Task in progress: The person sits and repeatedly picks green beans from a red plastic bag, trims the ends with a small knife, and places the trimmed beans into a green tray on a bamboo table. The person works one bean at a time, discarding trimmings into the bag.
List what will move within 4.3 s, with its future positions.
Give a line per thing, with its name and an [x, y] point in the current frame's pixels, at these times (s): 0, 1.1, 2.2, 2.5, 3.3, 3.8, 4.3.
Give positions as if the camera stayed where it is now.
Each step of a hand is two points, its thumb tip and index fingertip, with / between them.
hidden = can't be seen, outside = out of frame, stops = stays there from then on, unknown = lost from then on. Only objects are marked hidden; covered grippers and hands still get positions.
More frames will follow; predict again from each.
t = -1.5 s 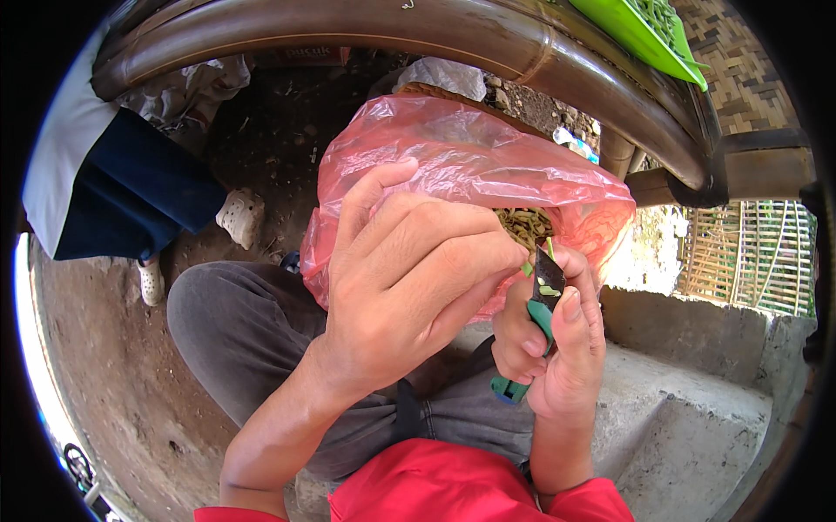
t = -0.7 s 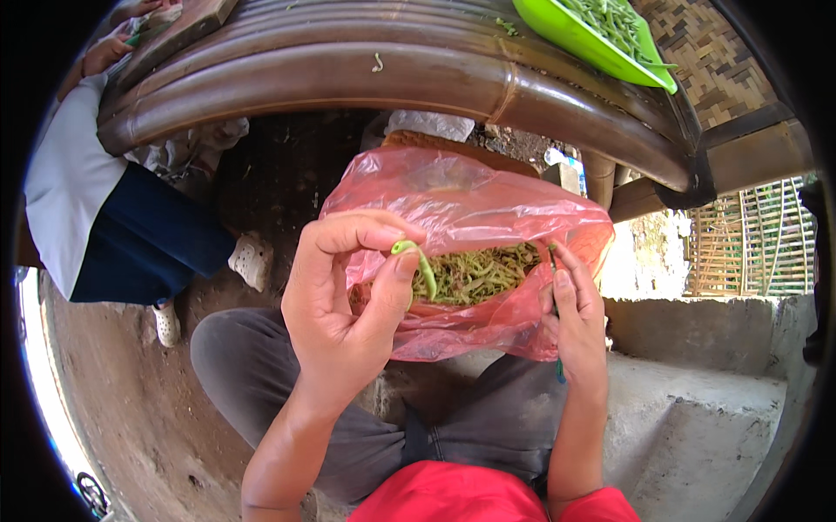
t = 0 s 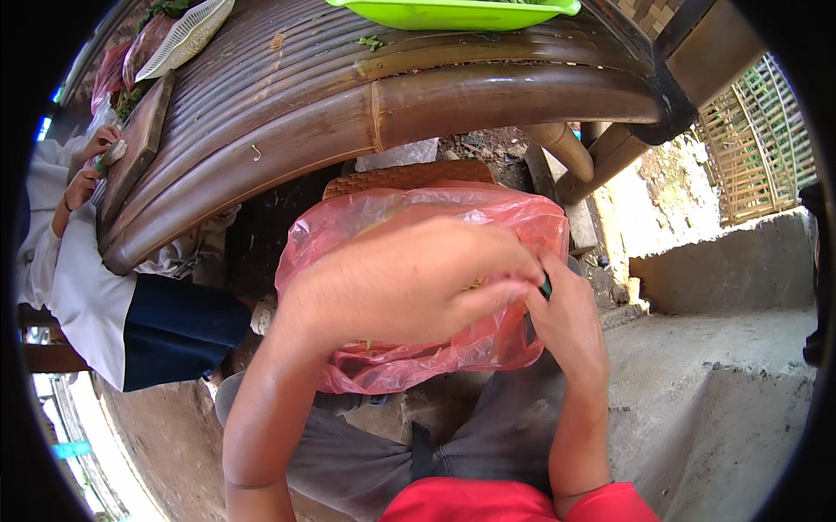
small knife with teal handle: [545, 284] [551, 273] [425, 376] [400, 391] [404, 382] [394, 402] [402, 398]
green bean: hidden hidden [375, 341] [371, 363] stops
red plastic bag: [425, 287] [420, 284] [332, 304] stops
left hand: [505, 263]/[514, 251] [467, 264]/[462, 248] [381, 355]/[369, 328] [376, 373]/[362, 347] [384, 374]/[364, 350] [376, 367]/[341, 356] [378, 375]/[344, 370]
right hand: [517, 273]/[532, 251] [526, 266]/[540, 241] [422, 391]/[419, 271] [389, 415]/[411, 296] [400, 398]/[403, 321] [396, 412]/[390, 344] [409, 396]/[392, 339]

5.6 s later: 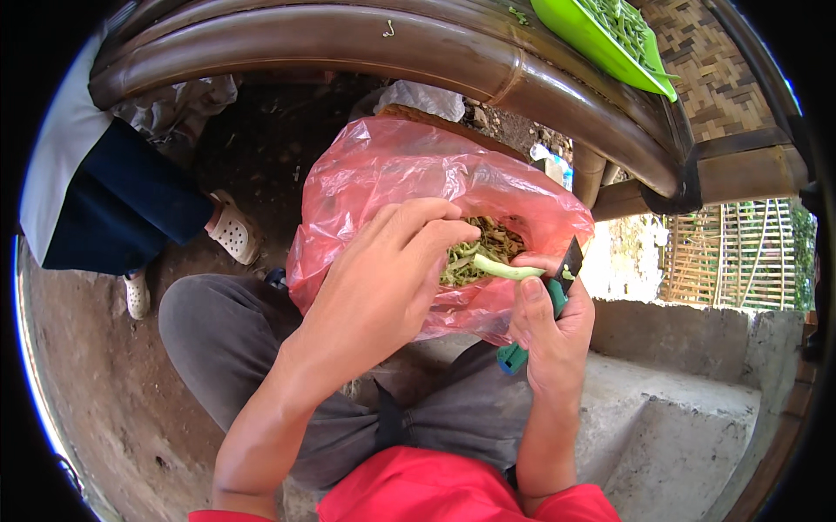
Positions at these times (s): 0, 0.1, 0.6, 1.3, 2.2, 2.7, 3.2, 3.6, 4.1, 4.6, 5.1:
small knife with teal handle: [553, 298] [550, 300] [518, 310] [516, 310] [523, 310] [584, 286] [520, 280] [543, 266] [502, 308] [502, 301] [510, 300]
green bean: [507, 270] [499, 276] [490, 268] [486, 271] [503, 267] [493, 256] [492, 255] [480, 264] [482, 267] stops
left hand: [453, 271]/[468, 234] [476, 302]/[502, 273] [462, 281]/[483, 257] [467, 285]/[488, 261] [473, 284]/[494, 271] [460, 276]/[474, 252] [468, 286]/[475, 245] [468, 286]/[475, 250] [471, 276]/[469, 255] [469, 277]/[462, 262] [473, 276]/[474, 257]
right hand: [522, 278]/[517, 261] [515, 286]/[510, 267] [539, 297]/[510, 236] [533, 299]/[512, 266] [547, 309]/[521, 268] [606, 257]/[588, 226] [514, 270]/[514, 230] [507, 250]/[510, 241] [496, 313]/[494, 249] [494, 307]/[489, 264] [522, 295]/[501, 256]

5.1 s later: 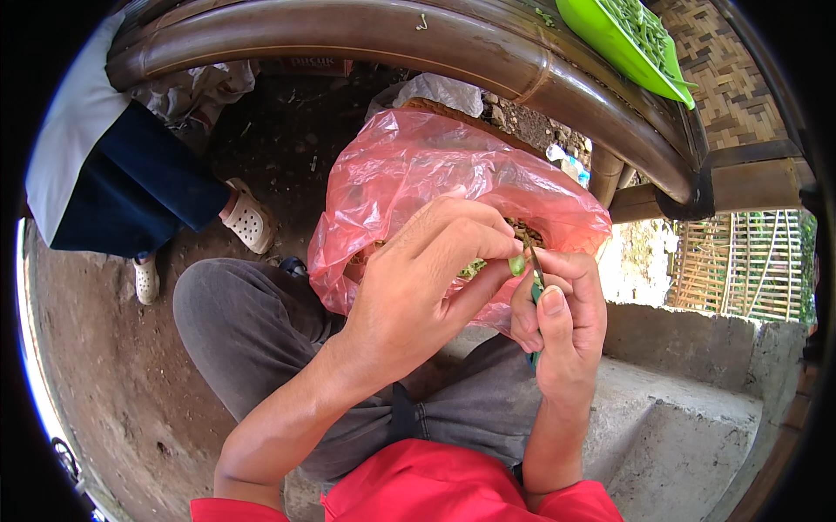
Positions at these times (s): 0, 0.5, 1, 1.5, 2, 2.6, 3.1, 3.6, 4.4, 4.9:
small knife with teal handle: [537, 292] [538, 322] [516, 264] [576, 284] [541, 282] [598, 275] [593, 277] [585, 274] [564, 303] [574, 306]
green bean: [516, 264] [524, 279] [636, 91] hidden hidden hidden hidden hidden hidden hidden
red plastic bag: [460, 209] [460, 209] [484, 237] [510, 213] [476, 234] [511, 234] [511, 232] [512, 234] [492, 238] [489, 236]
left hand: [501, 268]/[506, 249] [501, 288]/[513, 269] [619, 103]/[633, 74] [579, 292]/[598, 266] [485, 197]/[500, 192] [489, 185]/[511, 182] [486, 191]/[503, 185] [478, 226]/[481, 218] [484, 220]/[497, 203] [445, 249]/[459, 239]
right hand: [550, 288]/[529, 250] [538, 258]/[526, 231] [500, 261]/[507, 259] [554, 265]/[564, 256] [521, 292]/[539, 255] [573, 272]/[587, 243] [566, 272]/[580, 234] [560, 270]/[575, 231] [545, 313]/[550, 275] [550, 314]/[557, 274]

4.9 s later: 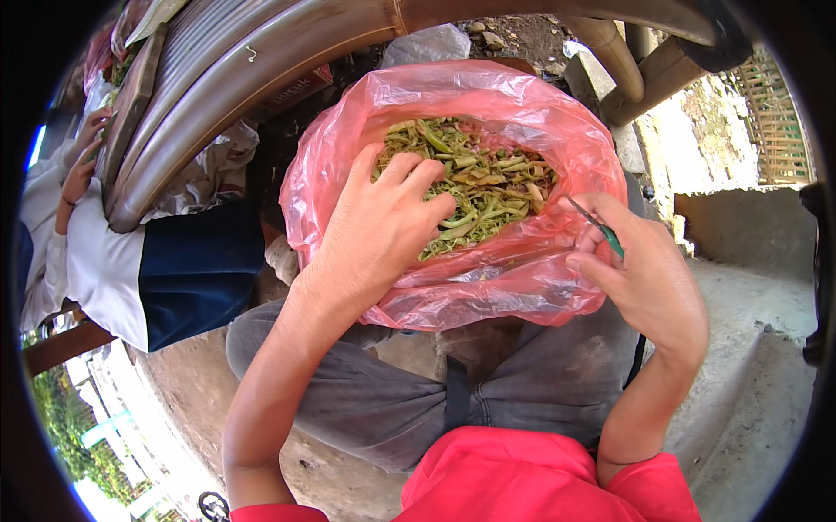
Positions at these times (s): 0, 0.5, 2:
small knife with teal handle: [610, 238] [609, 224] [430, 340]
green bean: hidden [444, 153] [382, 271]
red plastic bag: [453, 196] [437, 202] [309, 242]
left hand: [430, 225]/[438, 208] [416, 176]/[433, 157] [392, 283]/[349, 264]
right hand: [580, 258]/[575, 202] [563, 228]/[572, 170] [406, 387]/[432, 220]

